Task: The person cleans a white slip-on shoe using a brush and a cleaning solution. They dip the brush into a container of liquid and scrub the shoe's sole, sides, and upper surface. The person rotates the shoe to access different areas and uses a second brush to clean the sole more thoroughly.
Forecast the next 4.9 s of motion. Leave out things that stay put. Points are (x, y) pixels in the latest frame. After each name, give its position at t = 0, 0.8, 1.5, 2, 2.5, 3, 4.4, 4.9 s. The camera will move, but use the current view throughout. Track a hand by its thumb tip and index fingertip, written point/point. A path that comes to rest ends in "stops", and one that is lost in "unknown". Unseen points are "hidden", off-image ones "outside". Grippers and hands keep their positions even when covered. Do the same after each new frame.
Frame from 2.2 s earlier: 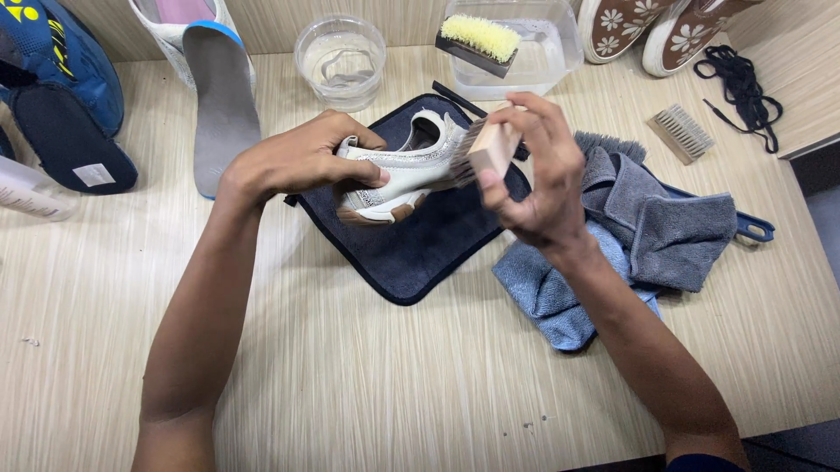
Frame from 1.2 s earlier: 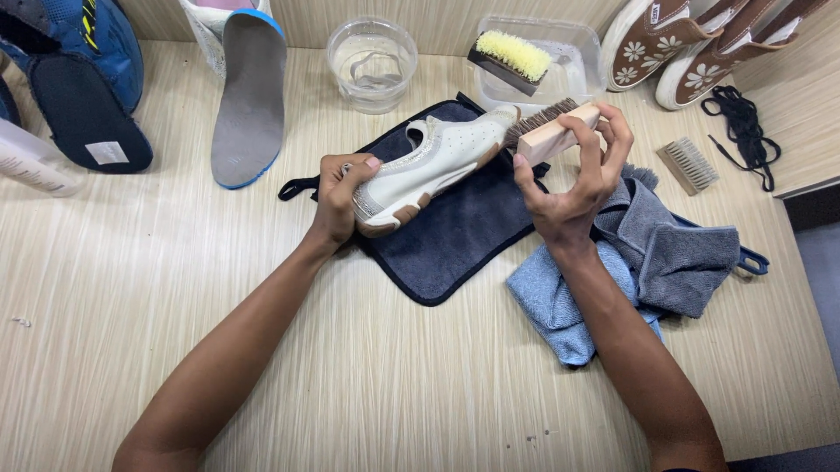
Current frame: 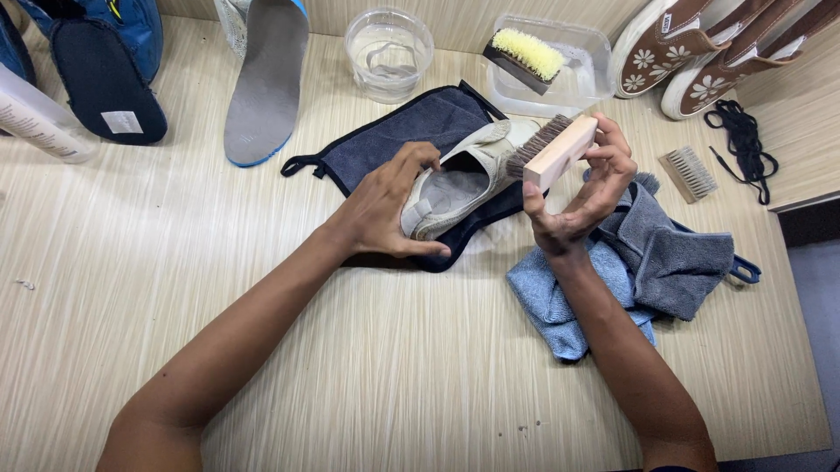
white slip-on shoe with brown sole: (470, 177) (465, 187) (486, 166) (479, 161) (465, 154) (471, 159) (472, 152) (461, 158)
light wooden brush with brown bristles: (554, 149) (495, 171) (437, 231) (432, 221) (506, 177) (519, 172) (459, 195) (516, 163)
left hand: (451, 250)/(442, 168) (440, 228)/(458, 198) (439, 233)/(444, 172) (448, 198)/(431, 155) (452, 187)/(426, 130) (417, 158)/(415, 165) (407, 156)/(409, 172) (400, 153)/(404, 173)
right hand: (520, 181)/(590, 155) (470, 206)/(538, 165) (408, 271)/(456, 239) (410, 252)/(457, 252) (467, 225)/(553, 202) (474, 200)/(550, 198) (436, 240)/(490, 215) (477, 196)/(542, 179)

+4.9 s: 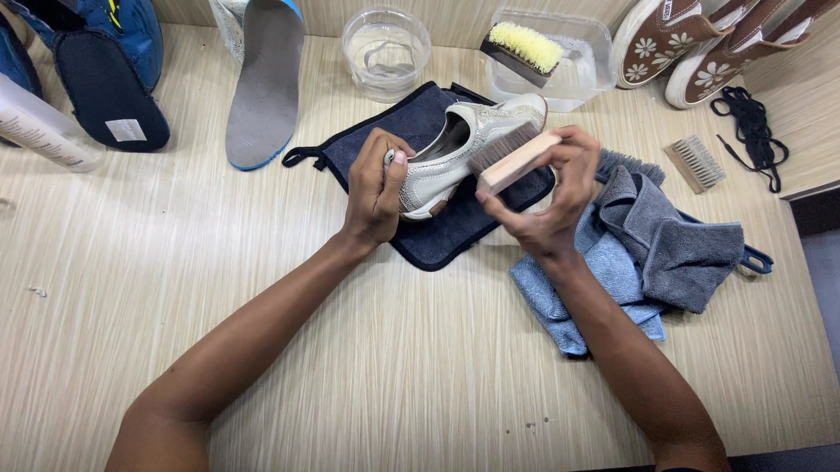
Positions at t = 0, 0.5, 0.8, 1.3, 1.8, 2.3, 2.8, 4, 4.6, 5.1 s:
white slip-on shoe with brown sole: (459, 153) (468, 151) (469, 145) (465, 157) (468, 159) (472, 162) (474, 163) (473, 164) (460, 179) (461, 183)
light wooden brush with brown bristles: (514, 156) (537, 144) (452, 205) (531, 148) (559, 144) (553, 146) (555, 137) (558, 148) (510, 186) (517, 169)
left hand: (398, 149)/(402, 170) (405, 156)/(407, 176) (409, 158)/(407, 180) (411, 160)/(407, 181) (425, 174)/(409, 183) (450, 207)/(426, 199) (442, 222)/(461, 180) (453, 211)/(447, 209) (460, 213)/(455, 224) (446, 196)/(442, 212)
right hand: (477, 191)/(542, 172) (496, 167)/(560, 163) (435, 251)/(483, 211) (497, 176)/(561, 150) (531, 150)/(594, 142) (534, 140)/(581, 124) (530, 139)/(589, 121) (544, 180)/(595, 148) (471, 231)/(551, 202) (485, 216)/(553, 191)

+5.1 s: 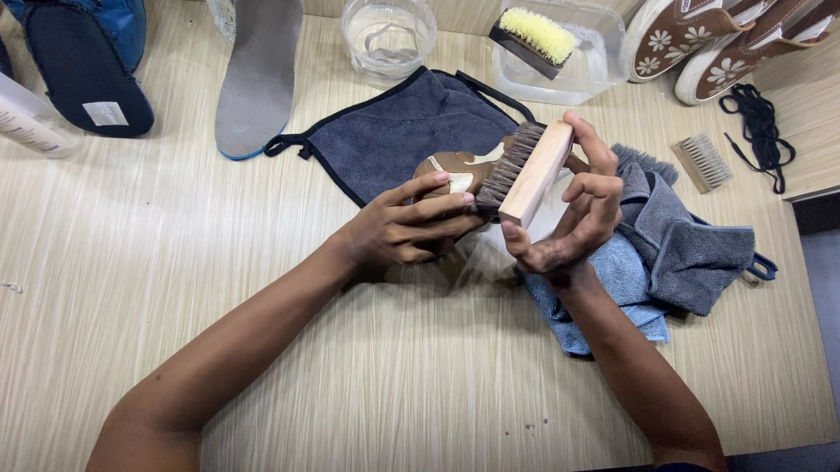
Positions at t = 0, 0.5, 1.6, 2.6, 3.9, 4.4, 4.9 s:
white slip-on shoe with brown sole: (466, 181) (448, 128) (460, 162) (431, 226) (396, 255) (480, 231) (468, 139)
light wooden brush with brown bristles: (528, 170) (562, 167) (617, 172) (470, 149) (434, 192) (583, 115) (536, 118)
left hand: (449, 194)/(445, 212) (399, 121)/(367, 161) (375, 156)/(355, 92) (379, 155)/(409, 111) (394, 166)/(430, 143) (387, 161)/(406, 144) (407, 139)/(390, 169)
right hand: (492, 220)/(564, 194) (568, 199)/(573, 145) (604, 161)/(612, 128) (502, 193)/(502, 114) (452, 241)/(472, 175) (627, 164)/(657, 84) (533, 127)/(594, 108)

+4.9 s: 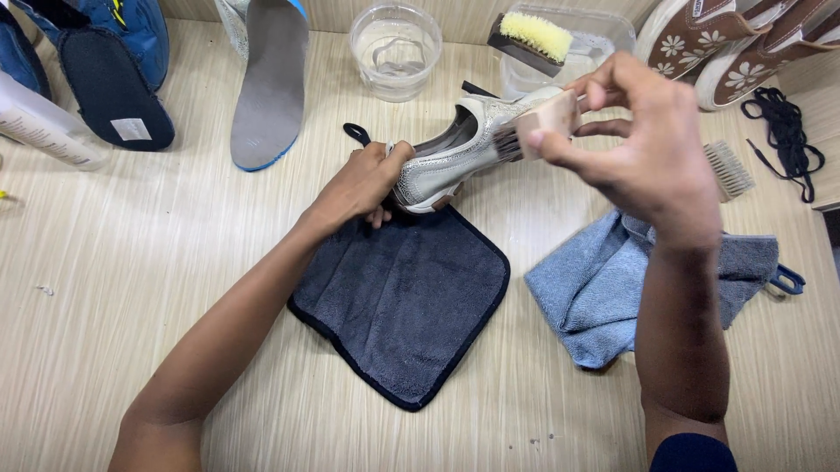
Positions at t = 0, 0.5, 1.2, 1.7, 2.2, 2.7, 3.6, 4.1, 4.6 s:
white slip-on shoe with brown sole: (472, 147) (478, 151) (478, 167) (478, 170) (457, 125) (471, 172) (472, 163) stops
light wooden brush with brown bristles: (538, 126) (557, 146) (517, 178) (512, 207) (486, 283) (529, 236) (529, 225) stops
dark brush with yellow bristles: (530, 42) (530, 42) (530, 42) (530, 42) (530, 42) (530, 42) (567, 61) (560, 38) (589, 16)
dark navy towel with black trim: (400, 295) (400, 295) (400, 295) (400, 295) (397, 278) (442, 252) stops
left hand: (412, 148)/(397, 177) (423, 151)/(420, 146) (447, 196)/(426, 163) (437, 177)/(417, 165) (381, 135)/(355, 136) (416, 171)/(393, 172) (414, 160)/(394, 166) stops
right hand: (533, 135)/(594, 115) (530, 160)/(595, 142) (485, 201)/(551, 164) (483, 237)/(544, 190) (473, 302)/(475, 246) (529, 255)/(525, 220) (584, 92)/(579, 50) (575, 58)/(586, 14) (602, 21)/outside

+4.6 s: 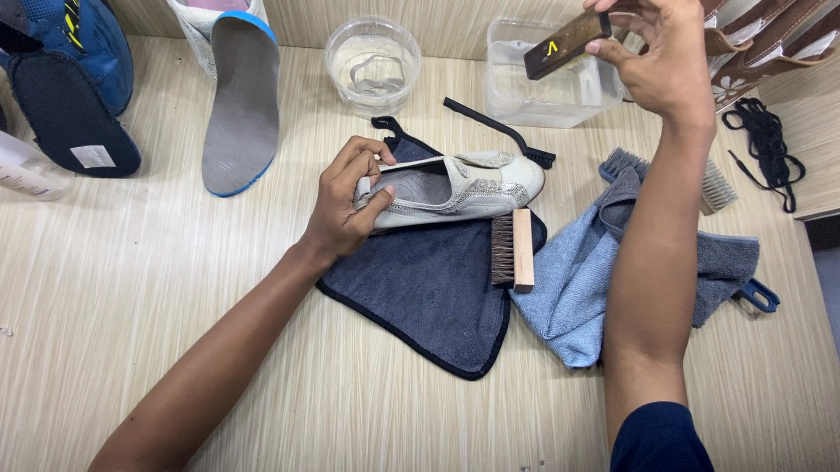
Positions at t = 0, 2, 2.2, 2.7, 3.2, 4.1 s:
white slip-on shoe with brown sole: (449, 189) (448, 187) (448, 189) (445, 178) (414, 180) (408, 203)
light wooden brush with brown bristles: (513, 249) (513, 249) (513, 249) (513, 249) (513, 249) (533, 226)
dark brush with yellow bristles: (567, 45) (577, 30) (577, 35) (556, 65) (564, 54) (567, 53)
left hand: (391, 188)/(372, 191) (393, 186)/(371, 190) (413, 201)/(373, 190) (403, 182)/(360, 179) (337, 118)/(372, 157) (536, 277)/(551, 232)
right hand: (581, 40)/(600, 11) outside outside (578, 51)/(598, 39) (585, 40)/(589, 39) (591, 34)/(596, 29)

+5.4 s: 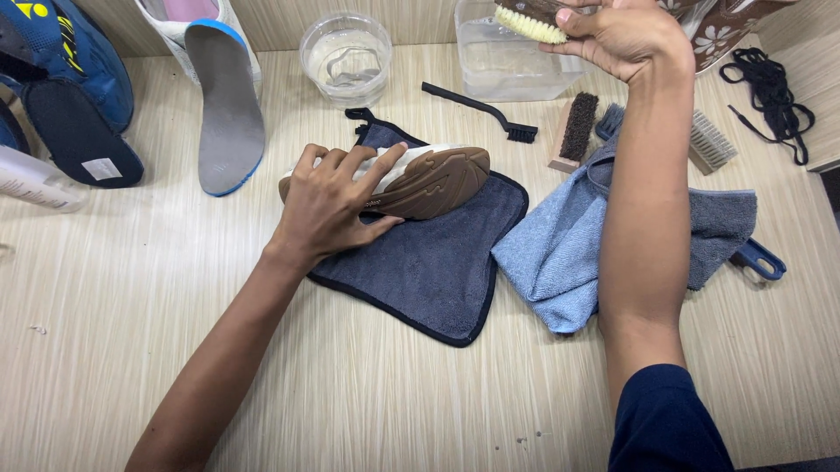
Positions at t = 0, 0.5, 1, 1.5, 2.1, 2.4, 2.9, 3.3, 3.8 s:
white slip-on shoe with brown sole: (391, 181) (384, 178) (383, 183) (377, 195) (378, 204) (379, 204) (381, 206) (381, 208) (375, 203)
dark brush with yellow bristles: (532, 18) (532, 7) (447, 126) (456, 155) (454, 148) (453, 157) (469, 166) (438, 213) (453, 194)
left hand: (405, 218)/(399, 142) (401, 221)/(381, 150) (384, 229)/(378, 161) (384, 240)/(388, 167) (391, 246)/(386, 180) stops
right hand: (556, 15)/(560, 6) (556, 8)/outside (467, 131)/(446, 105) (434, 168)/(445, 129) (426, 171)/(448, 129) (423, 189)/(447, 152) (447, 195)/(461, 160) (434, 220)/(444, 179) (447, 215)/(457, 179)

